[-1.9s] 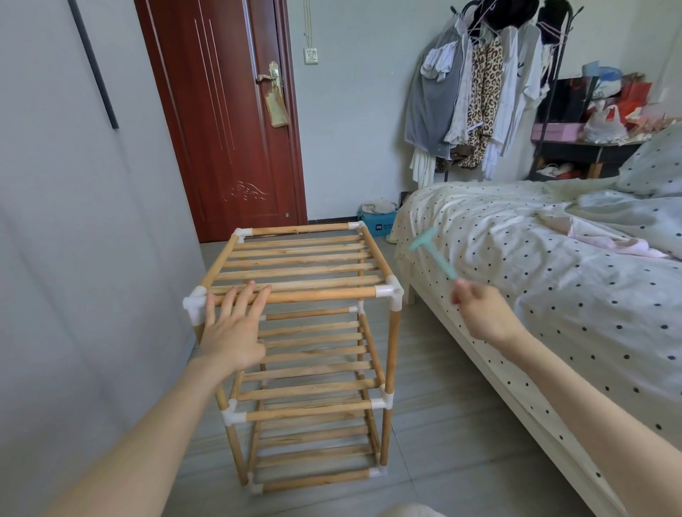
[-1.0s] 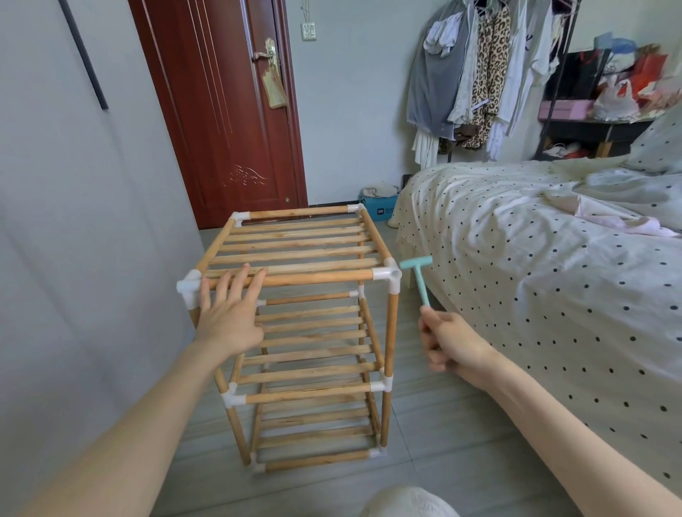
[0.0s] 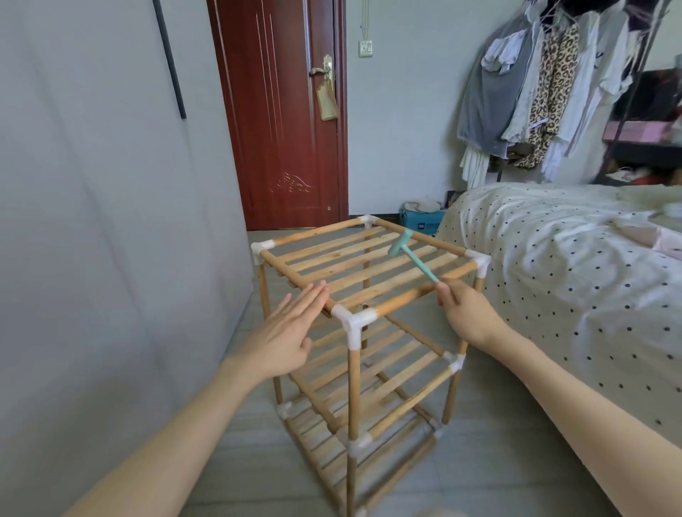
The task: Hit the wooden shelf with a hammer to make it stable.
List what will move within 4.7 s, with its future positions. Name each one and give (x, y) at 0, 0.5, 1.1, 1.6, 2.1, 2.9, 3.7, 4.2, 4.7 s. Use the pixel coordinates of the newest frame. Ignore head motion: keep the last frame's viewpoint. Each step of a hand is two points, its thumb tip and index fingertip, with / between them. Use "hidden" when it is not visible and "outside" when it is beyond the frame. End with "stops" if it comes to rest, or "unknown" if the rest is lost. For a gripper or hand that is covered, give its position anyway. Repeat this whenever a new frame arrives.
wooden slatted shelf rack: (364, 346) (369, 348) (387, 351) (388, 348) (386, 350) (385, 348) (386, 348) (375, 356) (375, 345)
small teal hammer: (415, 258) (442, 263) (498, 305) (501, 285) (581, 229) (477, 288) (428, 273) (395, 262) (406, 254)
left hand: (304, 327)/(327, 279) (373, 339)/(395, 283) (365, 330)/(386, 274) (366, 330)/(387, 274) (365, 333)/(386, 275) (363, 333)/(388, 277) (337, 313)/(348, 278) (305, 319)/(322, 284) (321, 317)/(333, 267)
right hand: (435, 281)/(434, 300) (459, 283)/(458, 310) (538, 323)/(542, 351) (526, 308)/(534, 328) (563, 290)/(559, 329) (503, 311)/(513, 344) (459, 293)/(458, 292) (412, 292)/(415, 287) (425, 276)/(427, 265)

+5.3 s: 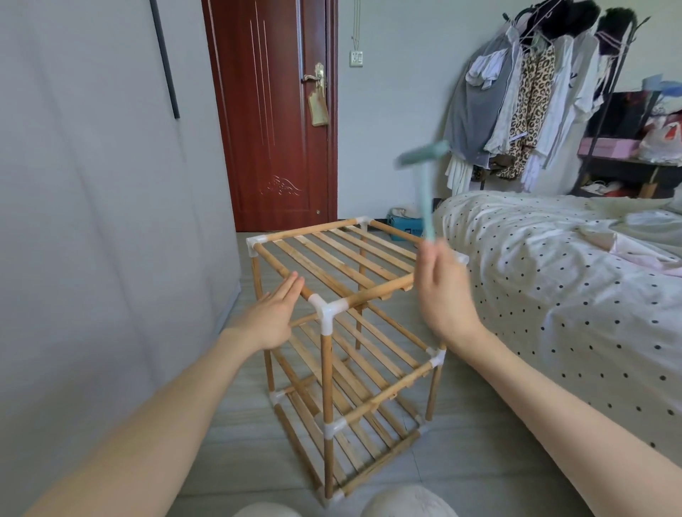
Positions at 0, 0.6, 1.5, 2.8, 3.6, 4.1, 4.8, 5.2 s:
wooden slatted shelf rack: (346, 343) (342, 344) (345, 342) (375, 322) (370, 324) (371, 324) (369, 320) (363, 327)
small teal hammer: (425, 187) (422, 185) (397, 195) (508, 368) (485, 389) (456, 382) (461, 391) (420, 363)
left hand: (277, 320)/(300, 269) (276, 323)/(300, 271) (277, 324)/(299, 269) (366, 290)/(377, 280) (358, 290)/(366, 285) (358, 289)/(367, 284) (396, 268)/(390, 251) (332, 268)/(342, 264)
right hand: (413, 242)/(409, 268) (414, 240)/(402, 275) (409, 244)/(401, 278) (496, 379)/(486, 388) (478, 406)/(475, 409) (452, 400)/(447, 405) (449, 405)/(445, 412) (421, 388)/(412, 397)

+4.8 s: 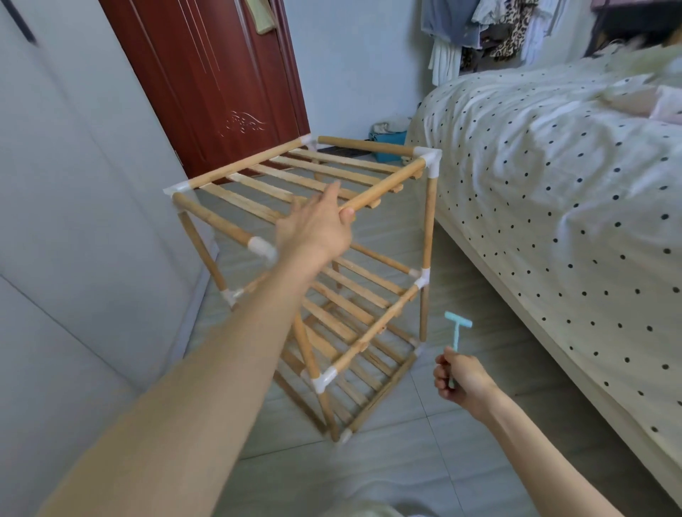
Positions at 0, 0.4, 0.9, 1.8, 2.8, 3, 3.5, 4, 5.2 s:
wooden slatted shelf rack: (325, 272) (317, 283) (298, 289) (294, 298) (290, 296) (290, 295) (288, 295) (279, 301) (295, 304)
small teal hammer: (457, 333) (401, 312) (328, 286) (515, 325) (410, 308) (491, 327) (424, 316) (381, 289) (521, 336)
left hand: (349, 196)/(340, 173) (256, 214)/(271, 204) (256, 258)/(257, 240) (334, 232)/(330, 195) (327, 229)/(327, 190) (328, 229)/(328, 191) (327, 227)/(322, 189) (229, 239)/(231, 212) (321, 253)/(320, 204)
right hand: (444, 349)/(440, 360) (405, 342)/(395, 354) (336, 319)/(324, 334) (484, 340)/(473, 345) (415, 333)/(406, 335) (435, 331)/(430, 325) (410, 339)/(402, 345) (373, 315)/(359, 330) (493, 369)/(483, 370)

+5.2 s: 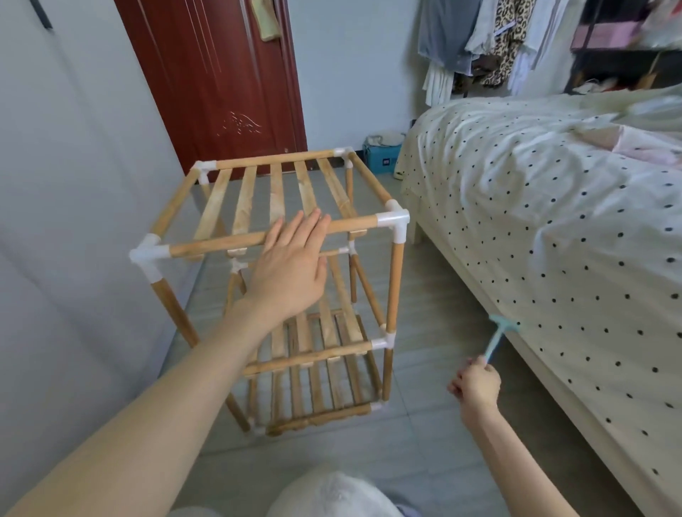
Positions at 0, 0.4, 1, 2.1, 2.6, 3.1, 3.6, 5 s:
wooden slatted shelf rack: (298, 293) (300, 291) (298, 291) (296, 290) (289, 297) (322, 297) (322, 295) (324, 310)
small teal hammer: (497, 336) (406, 349) (410, 354) (438, 287) (408, 316) (517, 372) (516, 393) (472, 392)
left hand: (325, 249)/(326, 205) (322, 250)/(325, 203) (320, 249)/(325, 202) (161, 276)/(173, 239) (342, 270)/(348, 223) (370, 260)/(392, 208) (369, 264)/(392, 208) (356, 382)/(352, 346)
right hand: (470, 365)/(462, 365) (408, 386)/(402, 386) (413, 387)/(407, 388) (406, 288)/(399, 288) (398, 343)/(390, 346) (480, 388)/(463, 389) (474, 403)/(470, 408) (470, 424)/(460, 428)

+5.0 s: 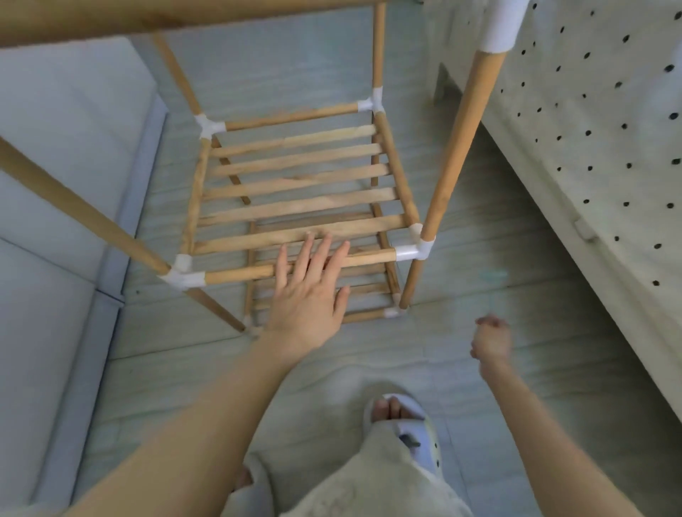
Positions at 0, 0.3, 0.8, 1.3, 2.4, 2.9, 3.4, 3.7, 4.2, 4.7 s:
wooden slatted shelf rack: (300, 187) (298, 201) (298, 199) (299, 196) (292, 135) (300, 115) (312, 105) (347, 115) (354, 148) (353, 150)
small teal hammer: (493, 288) (487, 315) (452, 320) (415, 330) (457, 171) (482, 152) (456, 259) (463, 279) (505, 329) (486, 327)
left hand: (346, 283)/(343, 236) (343, 283)/(339, 236) (342, 281)/(337, 233) (341, 281)/(337, 231) (186, 247)/(174, 229) (359, 241)/(345, 246) (440, 177)/(419, 186) (470, 204)/(447, 212) (368, 238)/(387, 207) (371, 237)/(385, 207)
right hand: (485, 323)/(472, 327) (455, 344)/(449, 342) (435, 341)/(426, 347) (417, 354)/(414, 358) (433, 199)/(414, 205) (466, 197)/(452, 203) (452, 304)/(439, 301) (461, 322)/(447, 315) (471, 360)/(462, 352) (456, 358)/(445, 348)

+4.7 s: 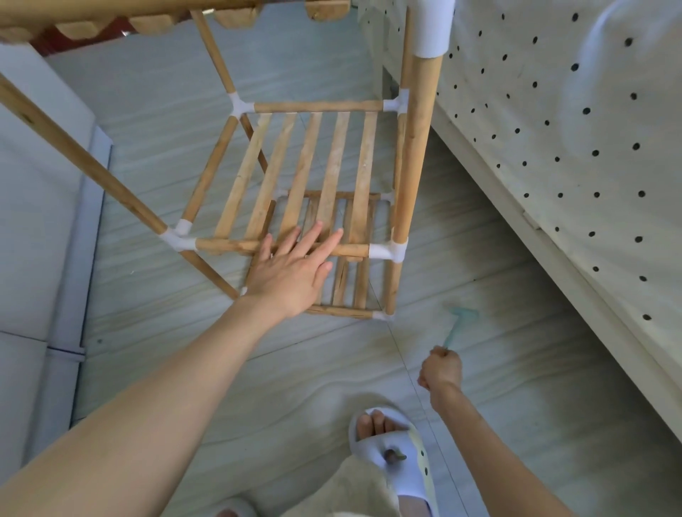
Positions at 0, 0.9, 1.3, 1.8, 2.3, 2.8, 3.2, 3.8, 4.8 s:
wooden slatted shelf rack: (295, 171) (248, 137) (192, 146) (74, 194) (83, 174) (120, 162) (141, 111) (143, 133) (121, 147)
small teal hammer: (457, 324) outside outside outside outside (408, 203) (417, 226) (384, 237) (345, 247)
left hand: (327, 256)/(337, 223) outside/(13, 63) outside outside outside/(49, 85) outside/(157, 53) outside/(248, 23) (211, 43)/(173, 20) (81, 106)/(44, 66)
right hand: (432, 359)/(421, 351) (458, 42)/(435, 22) outside outside (396, 85)/(376, 88) (419, 259)/(402, 252) (431, 270)/(414, 269) (405, 283)/(389, 289) (372, 292)/(355, 300)

